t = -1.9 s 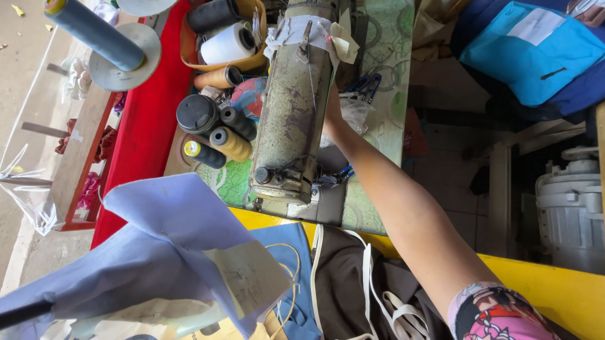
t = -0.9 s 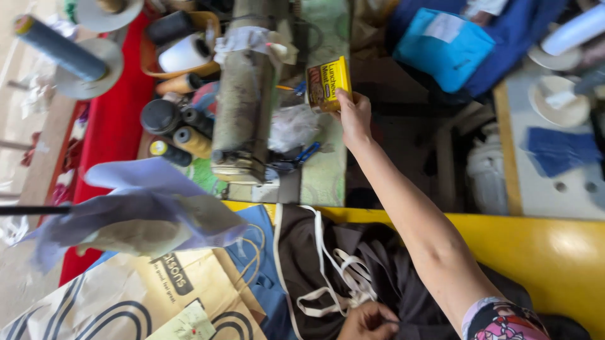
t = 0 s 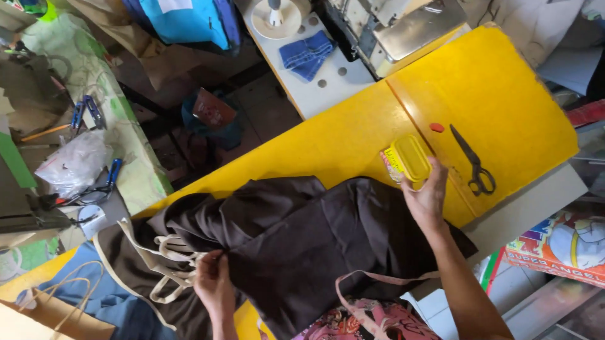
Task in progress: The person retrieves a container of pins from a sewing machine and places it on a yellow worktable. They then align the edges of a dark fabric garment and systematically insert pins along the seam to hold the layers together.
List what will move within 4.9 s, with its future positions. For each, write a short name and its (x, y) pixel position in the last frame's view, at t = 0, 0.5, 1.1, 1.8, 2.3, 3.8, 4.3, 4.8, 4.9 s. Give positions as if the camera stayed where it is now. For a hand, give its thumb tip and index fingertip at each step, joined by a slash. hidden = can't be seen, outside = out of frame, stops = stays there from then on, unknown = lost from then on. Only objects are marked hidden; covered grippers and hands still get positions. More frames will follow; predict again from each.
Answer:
yellow luncheon meat tin: (403, 163) (405, 174) (401, 172) (399, 173) (414, 180) (413, 180) (408, 174) (386, 161) (386, 161)
yellow plastic lid: (413, 158) (408, 165) (404, 167) (405, 167) (427, 174) (434, 168) (434, 168) (424, 162) (424, 161)
small round clear pin container: hidden hidden hidden hidden (414, 184) (436, 162) (433, 194) (407, 188) (407, 188)
small round clear lid: hidden hidden hidden hidden hidden (437, 161) (433, 193) (407, 187) (407, 187)
dark brown fabric garment: (317, 246) (328, 237) stops
left hand: (223, 257)/(220, 254) (401, 220)/(380, 170) (400, 195)/(395, 164) (403, 190)/(398, 168) (421, 205)/(393, 158) (419, 205)/(393, 162) (415, 200)/(388, 156) (398, 185)/(366, 141) (396, 186)/(366, 142)
right hand: (406, 175)/(431, 158) (389, 182)/(407, 147) (389, 183)/(404, 153) (390, 176)/(407, 154) (428, 159)/(429, 155) (433, 170)/(442, 158) (432, 193)/(435, 184) (416, 171)/(419, 160) (415, 165)/(421, 146)

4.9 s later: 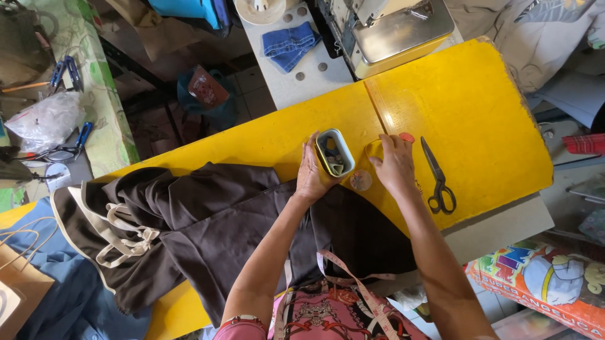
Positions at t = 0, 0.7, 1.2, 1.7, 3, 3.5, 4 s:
yellow luncheon meat tin: (334, 154) (332, 155) (333, 157) (324, 150) (314, 69) stops
yellow plastic lid: (378, 154) (368, 142) (334, 153) (325, 146) (316, 64) stops
small round clear pin container: (360, 180) (360, 180) (360, 180) (360, 180) (360, 180) (361, 179) (354, 163)
small round clear lid: (360, 179) (360, 179) (360, 179) (360, 179) (360, 179) (361, 177) (355, 161)
left hand: (346, 180)/(315, 133) (348, 180)/(315, 133) (338, 175)/(316, 137) (335, 169)/(315, 137) (337, 86)/(294, 55) (328, 117)/(308, 85) (339, 174)/(350, 149)
right hand: (372, 157)/(380, 137) (371, 154)/(389, 149) (330, 175)/(336, 157) (322, 161)/(321, 135) (388, 203)/(387, 189) (360, 186)/(360, 162) (350, 169)/(359, 150)

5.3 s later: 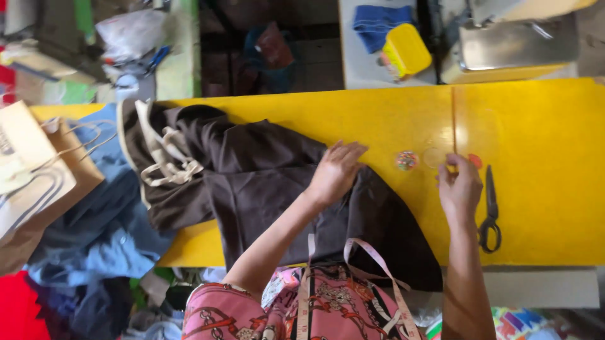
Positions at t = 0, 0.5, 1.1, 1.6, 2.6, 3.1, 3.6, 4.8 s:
dark brown fabric garment: (302, 198) (281, 213) (283, 222) (310, 230) (294, 215) (290, 213) (298, 209) (317, 202)
left hand: (366, 166)/(368, 148) (222, 187)/(213, 174) (216, 189)/(206, 175) (289, 198)/(280, 193) (288, 195)/(282, 187) (291, 183)/(295, 174) (297, 177)/(300, 174) (308, 169)/(310, 168)
right hand: (443, 168)/(449, 158) (337, 175)/(336, 156) (371, 192)/(374, 182) (438, 236)/(445, 230) (309, 195)/(313, 191) (307, 187)/(309, 182) (308, 184)/(311, 178) (405, 160)/(404, 155)

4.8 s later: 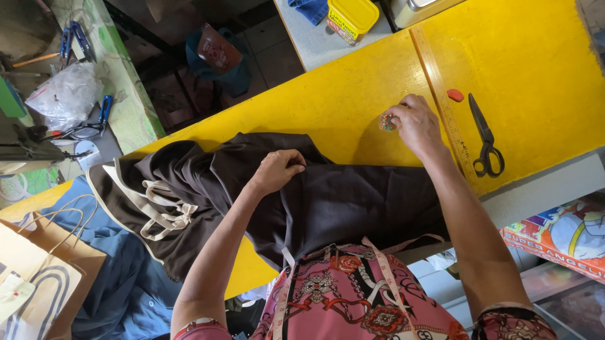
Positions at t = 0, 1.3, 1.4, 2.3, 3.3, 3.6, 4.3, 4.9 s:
dark brown fabric garment: (326, 196) (325, 199) (325, 200) (323, 199) (315, 205) stops
right hand: (394, 121)/(391, 116) (404, 118)/(397, 118) (398, 118)/(395, 119) (406, 124)/(402, 119) (319, 175)/(317, 173) stops

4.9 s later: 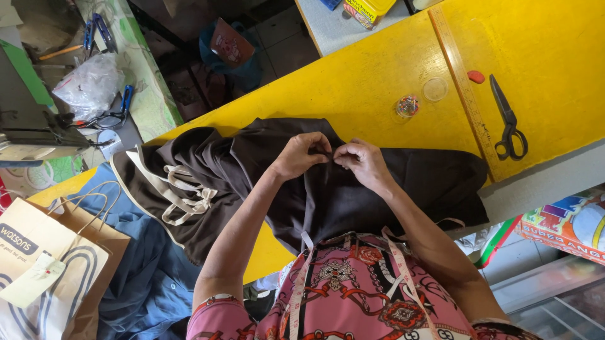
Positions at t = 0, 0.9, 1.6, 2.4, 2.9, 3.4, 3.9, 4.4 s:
dark brown fabric garment: (336, 189) (345, 185) (350, 188) (353, 184) stops
left hand: (330, 160)/(333, 152) (307, 150)/(313, 141) (386, 154)/(389, 140) (385, 151)/(386, 144) stops
right hand: (335, 159)/(334, 157) (408, 153)/(409, 143) (422, 153)/(426, 146) (427, 146)/(430, 144) (429, 111)/(431, 106) (417, 100)/(416, 102) (427, 106)/(424, 107) (402, 160)/(405, 147)

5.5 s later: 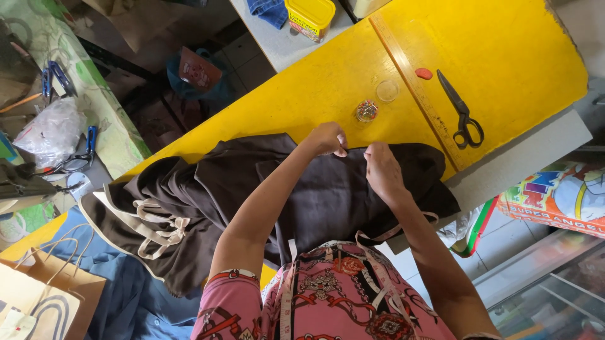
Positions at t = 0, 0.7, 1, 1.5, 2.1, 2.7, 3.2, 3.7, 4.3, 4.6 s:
dark brown fabric garment: (320, 192) (319, 192) (319, 191) (320, 190) (319, 191) (319, 191) (318, 195) (336, 204) (301, 228) (305, 207)
left hand: (346, 156)/(348, 148) (345, 157)/(343, 149) (344, 156)/(342, 149) (344, 155)/(343, 149) (342, 156)/(341, 149) (342, 155)/(346, 150) (347, 152)/(351, 151) (337, 197)/(341, 191) (207, 243)/(213, 235) (236, 194)/(236, 189)
right hand: (367, 156)/(370, 157) (369, 159)/(370, 159) (359, 157)/(358, 156) (357, 156)/(355, 156) (355, 154)/(352, 153) (356, 155)/(356, 153) (359, 157)/(364, 138) (391, 187)/(385, 176) (408, 209)/(406, 199) (441, 180)/(449, 166)

